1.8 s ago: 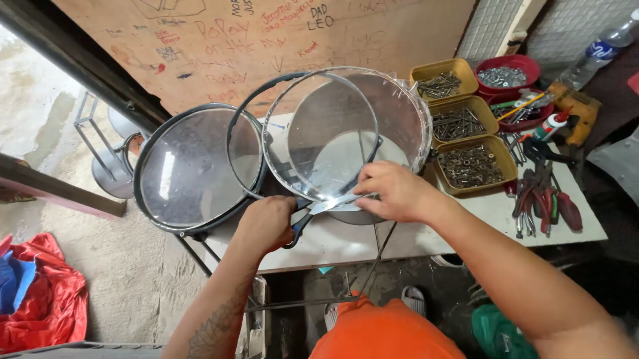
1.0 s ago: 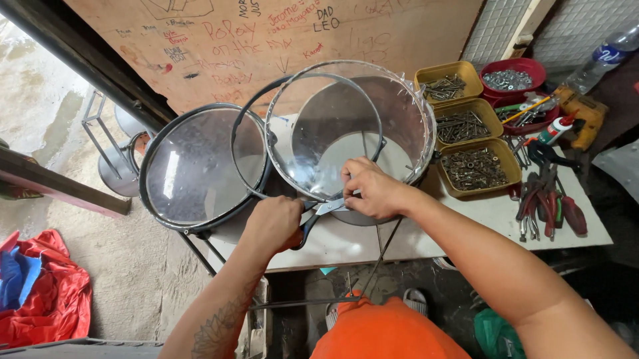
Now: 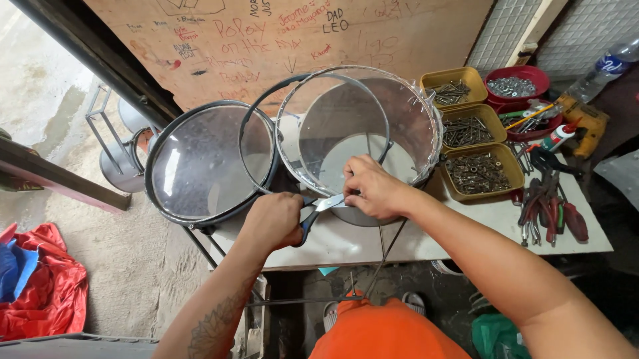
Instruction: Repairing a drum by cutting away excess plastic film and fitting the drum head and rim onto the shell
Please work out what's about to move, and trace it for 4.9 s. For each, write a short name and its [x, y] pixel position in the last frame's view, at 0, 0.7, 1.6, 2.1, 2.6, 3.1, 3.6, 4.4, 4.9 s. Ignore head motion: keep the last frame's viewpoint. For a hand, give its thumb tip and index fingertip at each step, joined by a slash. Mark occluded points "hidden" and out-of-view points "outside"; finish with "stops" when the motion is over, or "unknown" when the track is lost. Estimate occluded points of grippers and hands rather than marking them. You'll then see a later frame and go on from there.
clear plastic drum head: [359, 135] [361, 135] [363, 135] [365, 133] [375, 136] [373, 134] stops
left hand: [291, 225]/[294, 214] [291, 214]/[294, 215] [299, 223]/[302, 218] [301, 229]/[302, 221] [308, 227]/[304, 215] [296, 221]/[301, 217] [295, 220]/[301, 214] [307, 219]/[308, 211] [297, 221]/[301, 216]
right hand: [344, 203]/[351, 201] [343, 198]/[350, 196] [406, 177]/[413, 178] [403, 177]/[410, 180] [399, 191]/[408, 193] [361, 208]/[365, 193] [338, 193]/[342, 193] stops

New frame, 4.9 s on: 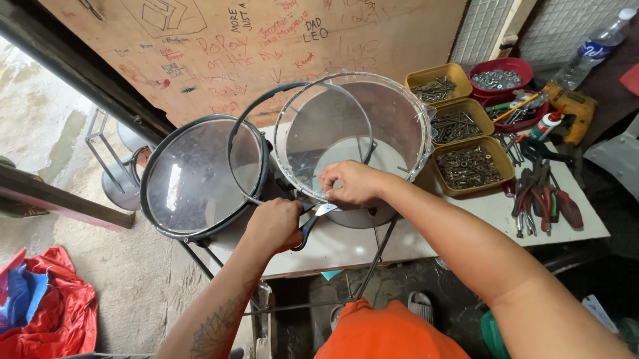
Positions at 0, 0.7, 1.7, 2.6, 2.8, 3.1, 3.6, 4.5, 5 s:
scissors with dark blue handles: [318, 212] [309, 214] [308, 211] [296, 210] [296, 211] [308, 210] [309, 211] [288, 206] [297, 206]
left hand: [288, 228]/[292, 222] [309, 248]/[286, 215] [281, 224]/[282, 220] [275, 230]/[266, 223] [280, 233]/[267, 224] [292, 225]/[283, 214] [295, 230]/[284, 215] [255, 218]/[257, 214] [268, 221]/[270, 214]
right hand: [326, 198]/[331, 196] [322, 212]/[322, 203] [326, 195]/[333, 196] [326, 194]/[333, 195] [326, 193]/[333, 195] [326, 192]/[331, 195] [326, 193]/[331, 196] [325, 192]/[330, 193] [327, 188]/[332, 189]

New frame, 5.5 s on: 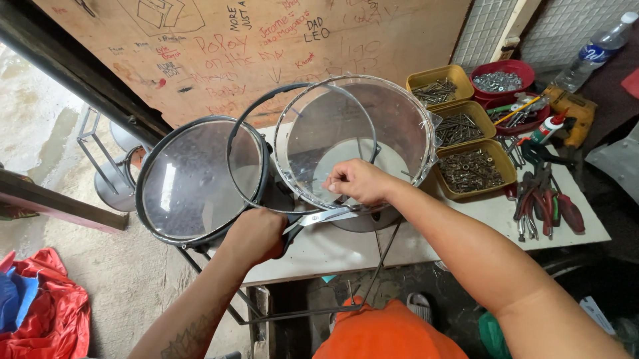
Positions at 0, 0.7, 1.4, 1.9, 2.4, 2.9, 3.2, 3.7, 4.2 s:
scissors with dark blue handles: [304, 221] [293, 214] [304, 214] [311, 219] [313, 223] [314, 223] [288, 219] [296, 220] [299, 226]
clear plastic drum head: [353, 143] [353, 141] [350, 140] [350, 141] [350, 142] [348, 142] [336, 147] stops
left hand: [274, 241]/[273, 236] [262, 227]/[263, 224] [275, 230]/[276, 227] [285, 237]/[285, 232] [287, 245]/[287, 237] [290, 249]/[288, 237] [254, 236]/[255, 233] [267, 234]/[269, 235] [272, 248]/[271, 242]
right hand: [330, 191]/[335, 194] [312, 193]/[321, 184] [329, 198]/[331, 199] [330, 194]/[332, 194] [328, 186]/[331, 187] [328, 179]/[327, 180] [323, 224]/[322, 213] [321, 201]/[323, 203] [322, 195]/[322, 196]

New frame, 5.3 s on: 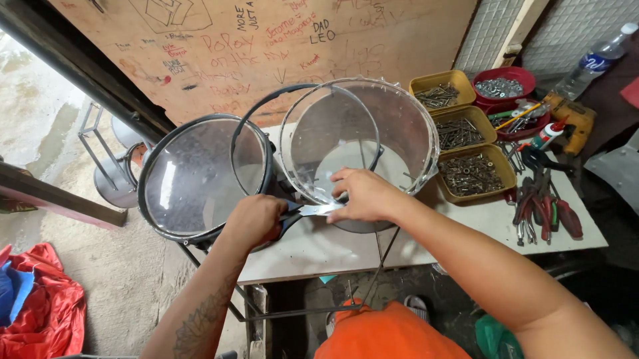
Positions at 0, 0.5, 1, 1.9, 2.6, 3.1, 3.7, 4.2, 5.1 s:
scissors with dark blue handles: [304, 211] [319, 217] [321, 220] [303, 215] [321, 217] [328, 218] [300, 216] [315, 219] [320, 222]
left hand: [273, 224]/[274, 220] [291, 229]/[293, 226] [291, 239]/[293, 232] [271, 230]/[275, 228] [289, 229]/[291, 227] [300, 223]/[304, 223] [269, 228]/[271, 227] [286, 227]/[291, 223] [295, 242]/[293, 234]
right hand: [331, 220]/[335, 198] [337, 201]/[337, 202] [338, 194]/[338, 194] [321, 200]/[327, 191] [336, 199]/[336, 202] [336, 193]/[336, 197] [315, 204]/[324, 196] [329, 204]/[328, 202] [337, 180]/[338, 180]

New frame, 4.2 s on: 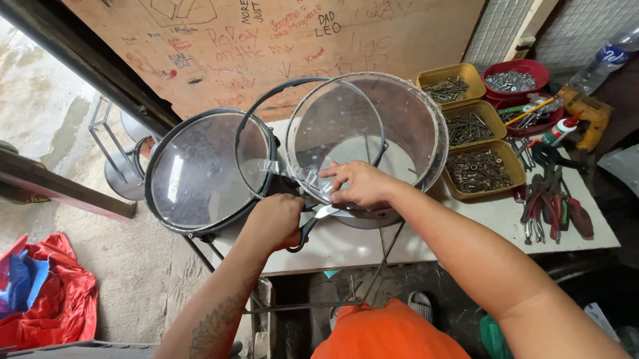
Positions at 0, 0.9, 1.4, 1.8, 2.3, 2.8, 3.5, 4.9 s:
scissors with dark blue handles: [318, 214] [323, 218] [309, 210] [322, 214] [332, 217] [308, 216] [318, 215] [315, 208]
clear plastic drum head: [366, 140] [368, 140] [370, 141] [369, 141] [369, 141] [366, 141] [360, 139] [382, 146]
left hand: [289, 222]/[294, 219] [298, 237]/[296, 229] [275, 220]/[277, 220] [291, 220]/[297, 216] [305, 226]/[307, 224] [278, 228]/[279, 226] [288, 224]/[292, 221] [286, 211]/[293, 208]
right hand: [332, 200]/[331, 198] [341, 176]/[343, 176] [337, 200]/[337, 200] [340, 196]/[340, 198] [338, 189]/[339, 190] [327, 183]/[330, 182] [332, 195]/[330, 197] [334, 188]/[337, 185]

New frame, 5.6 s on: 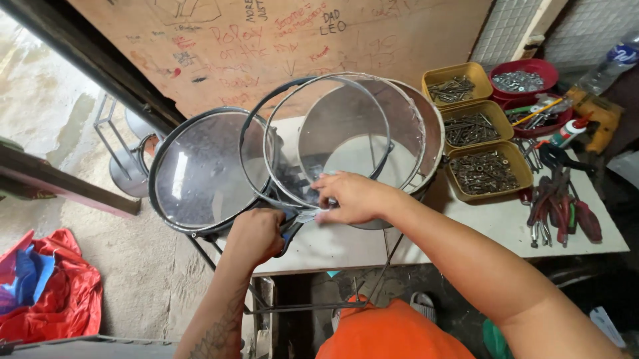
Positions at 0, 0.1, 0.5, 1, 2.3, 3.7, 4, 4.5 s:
scissors with dark blue handles: [300, 219] [301, 221] [314, 227] [316, 226] [324, 218] [326, 222] [331, 220] [331, 221]
clear plastic drum head: [344, 142] [343, 142] [347, 144] [346, 144] [358, 140] [354, 140] stops
left hand: [273, 234]/[272, 233] [276, 237]/[274, 237] [287, 253]/[287, 241] [292, 252]/[291, 242] [298, 237]/[298, 231] [301, 248]/[299, 240] [306, 240]/[303, 233] [305, 247]/[303, 241]
right hand: [317, 219]/[325, 210] [323, 226]/[325, 214] [330, 208]/[331, 211] [331, 201]/[329, 202] [429, 181]/[442, 158] [343, 193]/[349, 193] [337, 200]/[341, 199] [339, 180]/[347, 180]

